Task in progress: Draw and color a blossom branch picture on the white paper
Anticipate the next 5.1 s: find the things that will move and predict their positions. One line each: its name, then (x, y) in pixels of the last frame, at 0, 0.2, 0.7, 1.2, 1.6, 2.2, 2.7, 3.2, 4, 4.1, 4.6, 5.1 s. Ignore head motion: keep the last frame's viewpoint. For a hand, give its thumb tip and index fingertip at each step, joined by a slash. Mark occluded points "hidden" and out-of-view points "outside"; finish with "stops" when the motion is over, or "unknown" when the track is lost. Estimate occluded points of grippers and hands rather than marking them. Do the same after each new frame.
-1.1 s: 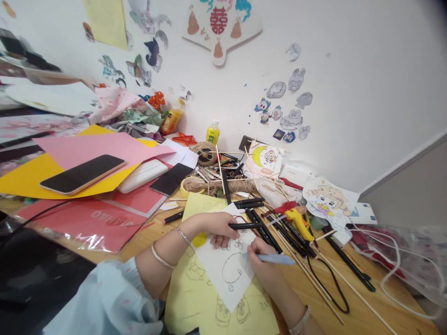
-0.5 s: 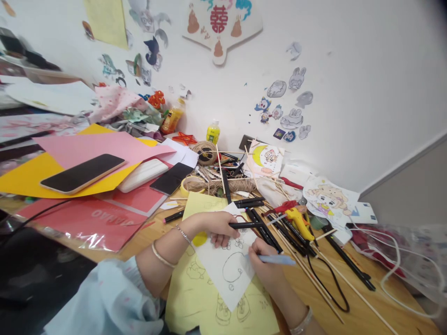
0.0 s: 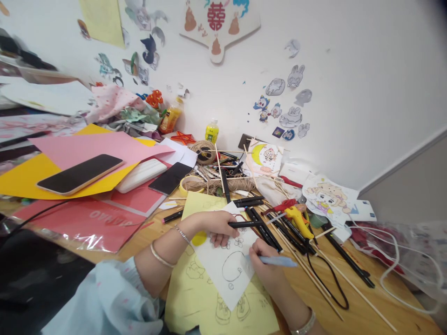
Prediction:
light blue pen: (277, 261) (278, 262) (277, 261) (275, 265) (276, 266) (276, 261) (266, 262) (257, 264) stops
right hand: (252, 250)/(260, 259) (252, 251)/(260, 260) (252, 254)/(260, 263) (250, 258)/(257, 268) (251, 257)/(259, 268) (252, 254)/(261, 262) (242, 265)/(240, 267) (235, 270)/(241, 283) (237, 274)/(246, 286) (237, 275)/(246, 286) (237, 271)/(247, 285) (238, 271)/(246, 285)

